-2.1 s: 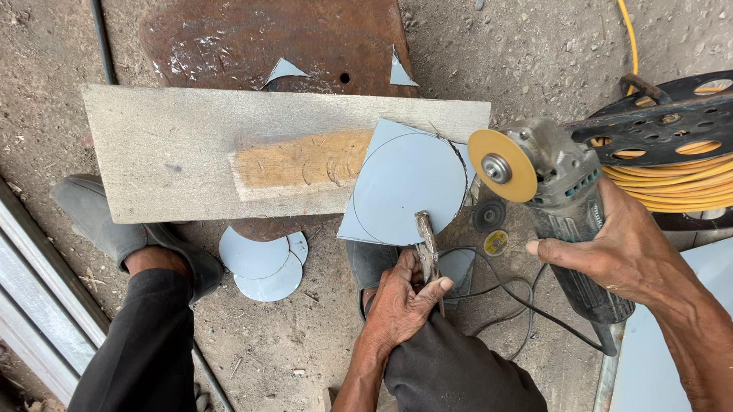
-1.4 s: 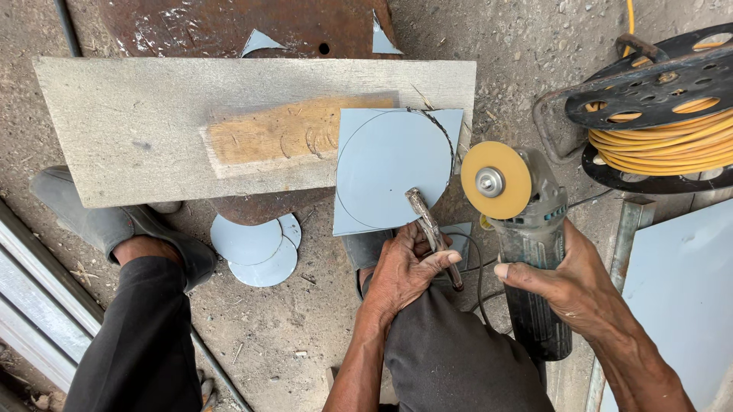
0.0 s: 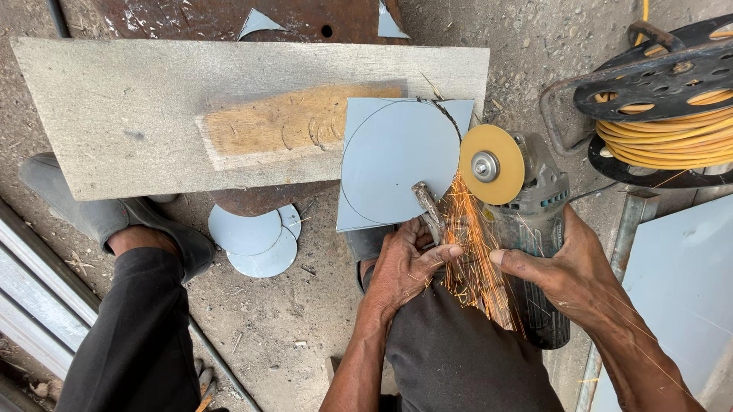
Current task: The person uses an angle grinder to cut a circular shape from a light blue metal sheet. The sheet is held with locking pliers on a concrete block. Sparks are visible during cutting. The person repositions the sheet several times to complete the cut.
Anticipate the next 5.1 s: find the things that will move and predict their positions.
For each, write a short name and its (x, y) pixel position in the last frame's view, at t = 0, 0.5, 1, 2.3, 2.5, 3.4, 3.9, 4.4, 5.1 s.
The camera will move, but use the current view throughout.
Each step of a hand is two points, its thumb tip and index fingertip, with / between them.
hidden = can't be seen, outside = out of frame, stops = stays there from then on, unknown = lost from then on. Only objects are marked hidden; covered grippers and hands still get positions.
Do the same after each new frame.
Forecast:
angle grinder with yellow disc: (527, 227) (530, 249) (528, 228) (556, 196) (554, 190) (563, 173) (565, 171) (557, 193) (618, 308)
light blue metal sheet with drawn circle: (401, 161) (397, 157) (400, 159) (399, 157) (400, 158) (405, 158) (405, 157) (400, 142) (380, 115)
steel locking pliers: (438, 229) (439, 231) (437, 229) (431, 229) (431, 231) (430, 232) (429, 232) (425, 220) (416, 220)
left hand: (459, 251)/(443, 222) (460, 254)/(443, 231) (459, 254)/(444, 226) (452, 251)/(437, 230) (452, 250)/(436, 230) (448, 252)/(432, 235) (448, 250)/(429, 232) (447, 246)/(431, 236) (450, 237)/(431, 220)
right hand: (498, 261)/(530, 204) (499, 282)/(521, 232) (496, 263)/(525, 211) (520, 236)/(555, 165) (520, 227)/(558, 162) (535, 219)/(565, 127) (534, 211)/(561, 132) (529, 231)/(563, 160) (641, 319)/(589, 274)

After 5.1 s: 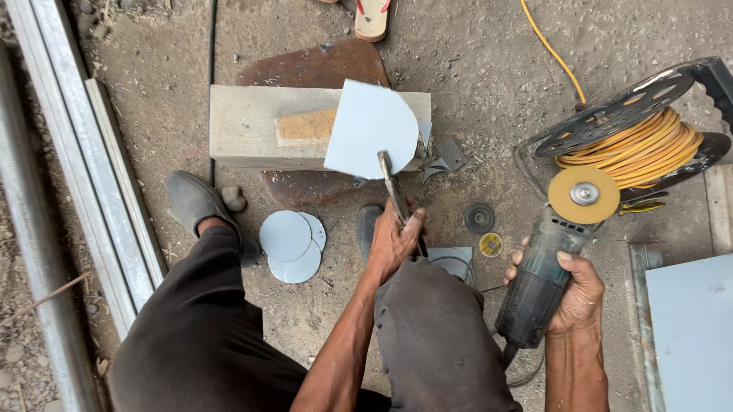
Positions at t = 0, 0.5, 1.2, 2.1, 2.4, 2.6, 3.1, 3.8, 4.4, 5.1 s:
angle grinder with yellow disc: (552, 257) (545, 271) (514, 190) (455, 162) (484, 155) (470, 169) (486, 202) (488, 193) (496, 193) (469, 218)
light blue metal sheet with drawn circle: (371, 129) (403, 63) (378, 122) (383, 120) (388, 125) (384, 127) (395, 143) (397, 137) stops
steel locking pliers: (399, 201) (381, 156) (328, 201) (337, 199) (334, 197) (337, 200) (369, 211) (383, 199) (392, 199) (391, 196)
left hand: (421, 210)/(411, 205) (395, 178)/(381, 175) (347, 184)/(347, 191) (348, 187)/(353, 174) (346, 189)/(347, 195) (346, 190)/(353, 187) (379, 213)/(365, 207) (382, 209)/(373, 207) (392, 214)/(382, 213) (395, 206)/(382, 204)
right hand: (564, 257)/(529, 238) (571, 283)/(527, 254) (489, 222)/(523, 171) (455, 197)/(481, 145) (467, 186)/(496, 142) (461, 203)/(486, 159) (479, 209)/(469, 198) (489, 195)/(474, 188) (492, 195)/(479, 190) (451, 242)/(469, 215)

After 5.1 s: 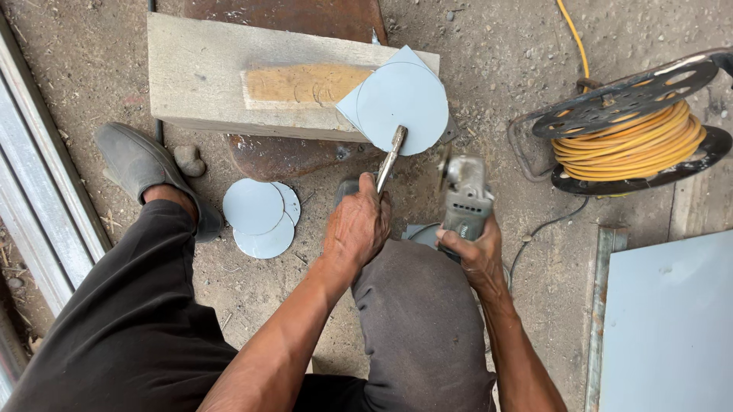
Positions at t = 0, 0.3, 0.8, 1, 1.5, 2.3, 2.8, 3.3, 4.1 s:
angle grinder with yellow disc: (465, 206) (492, 189) (492, 160) (486, 162) (476, 154) (494, 138) (484, 132) (434, 103) (405, 67)
light blue metal sheet with drawn circle: (400, 105) (405, 105) (404, 101) (405, 102) (405, 94) (405, 99) (400, 95) (353, 73) (352, 96)
steel locking pliers: (383, 179) (359, 197) (353, 194) (352, 194) (348, 188) (338, 189) (331, 185) (309, 176) (309, 177)
left hand: (387, 191)/(372, 186) (379, 193)/(377, 183) (376, 186)/(379, 178) (376, 190)/(378, 180) (371, 180)/(373, 184) (366, 187)/(368, 184) (350, 189)/(353, 190) (336, 167)/(323, 162) (335, 167)/(308, 157)
right hand: (445, 234)/(463, 200) (466, 214)/(504, 175) (467, 185)/(499, 137) (469, 194)/(491, 147) (464, 190)/(480, 135) (479, 163)/(489, 102) (471, 161)/(479, 111) (432, 135)/(461, 99) (416, 110)/(436, 54)

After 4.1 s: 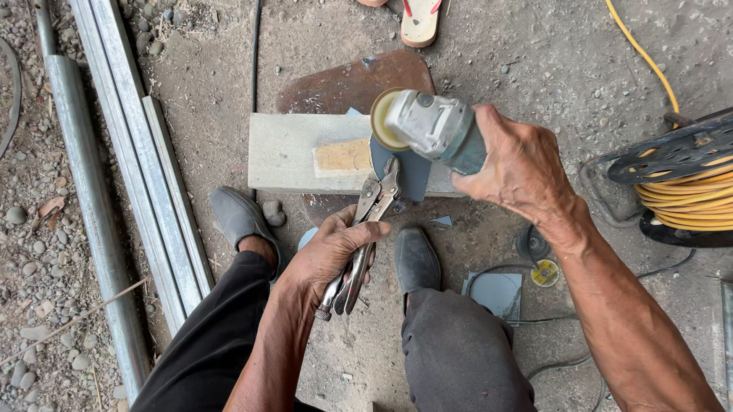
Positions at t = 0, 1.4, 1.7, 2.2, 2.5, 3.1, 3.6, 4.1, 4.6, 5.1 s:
angle grinder with yellow disc: (447, 137) (489, 131) (568, 199) (567, 313) (568, 316) (551, 253) (564, 237) (571, 230) (561, 256) (538, 260)
light blue metal sheet with drawn circle: (400, 164) (410, 148) (446, 139) (447, 139) (446, 181) (450, 178) (455, 177) (458, 176) (457, 175) (453, 170)
steel locking pliers: (363, 235) (374, 232) (411, 209) (420, 205) (426, 243) (439, 244) (446, 243) stops
left hand: (383, 228)/(364, 215) (395, 227)/(385, 213) (412, 239)/(398, 220) (417, 229)/(407, 222) (426, 261)/(419, 240) (438, 243)/(434, 261) (445, 241)/(442, 266) (448, 241)/(443, 262) (451, 241)/(449, 268) (449, 238)/(437, 262)
right hand: (459, 172)/(475, 125) (490, 171)/(506, 122) (548, 217)/(560, 180) (553, 330)/(537, 303) (559, 330)/(539, 308) (548, 263)/(531, 243) (561, 247)/(545, 237) (565, 240)/(551, 225) (549, 270)/(544, 248) (510, 282)/(551, 254)

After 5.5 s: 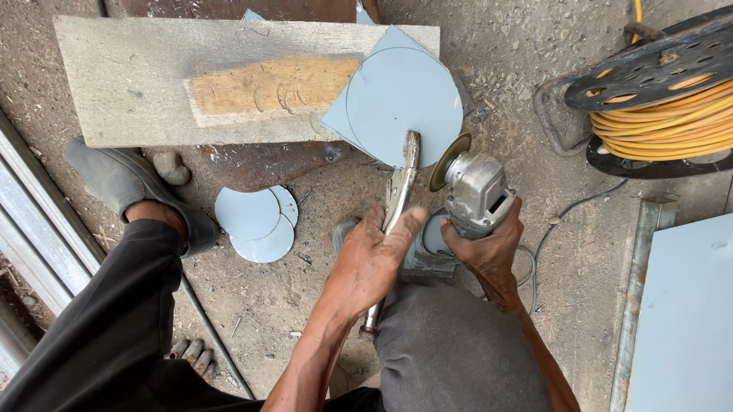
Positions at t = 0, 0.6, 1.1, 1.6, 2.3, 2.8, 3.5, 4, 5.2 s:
angle grinder with yellow disc: (476, 198) (482, 195) (494, 191) (516, 165) (512, 255) (571, 287) (620, 290) outside (681, 339)
light blue metal sheet with drawn circle: (401, 103) (397, 102) (391, 104) (390, 107) (377, 66) (376, 53) outside (383, 17) outside
steel locking pliers: (394, 217) (387, 215) (378, 205) (378, 204) (337, 180) (248, 79) (253, 60) (247, 153) (262, 74)
left hand: (420, 213)/(387, 216) (412, 242)/(400, 228) (397, 234)/(389, 226) (393, 234)/(383, 231) (342, 190)/(342, 176) (260, 83)/(255, 59) (283, 90)/(220, 52) (558, 315)/(538, 293) (270, 84)/(239, 72)
right hand: (445, 221)/(487, 191) (453, 220)/(487, 176) (472, 217)/(501, 167) (497, 195)/(520, 139) (492, 272)/(518, 216) (554, 300)/(555, 268) (631, 320)/(596, 263) outside/(706, 305) outside/(702, 316)

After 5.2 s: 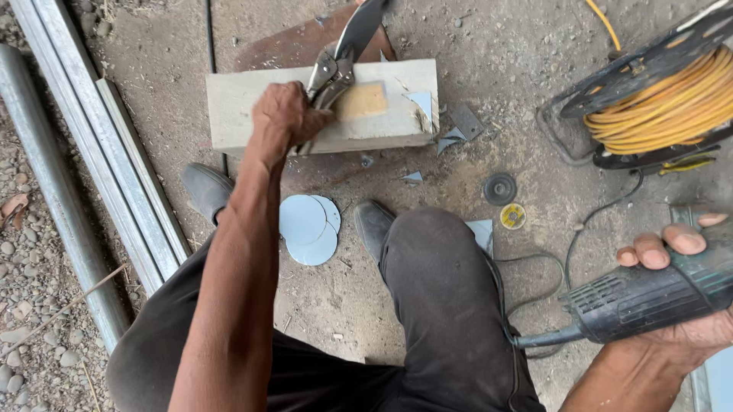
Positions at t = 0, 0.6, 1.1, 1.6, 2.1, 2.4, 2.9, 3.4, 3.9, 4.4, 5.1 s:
angle grinder with yellow disc: (676, 280) (651, 261) (647, 211) (499, 175) (494, 180) (491, 178) stops
light blue metal sheet with drawn circle: (361, 27) (378, 93) (410, 118) (394, 126) (398, 133) stops
steel locking pliers: (318, 97) (341, 151) (366, 176) (362, 185) (367, 195) (369, 198) (373, 201) stops
left hand: (322, 111)/(302, 106) (329, 170)/(323, 175) (366, 192)/(350, 193) (362, 204)/(345, 207) (360, 219)/(348, 217) (363, 222)/(352, 222) stops
right hand: (730, 295)/(691, 258) (688, 276)/(649, 241) (621, 222)/(629, 192) (471, 188)/(499, 151) (464, 195)/(498, 157) stops

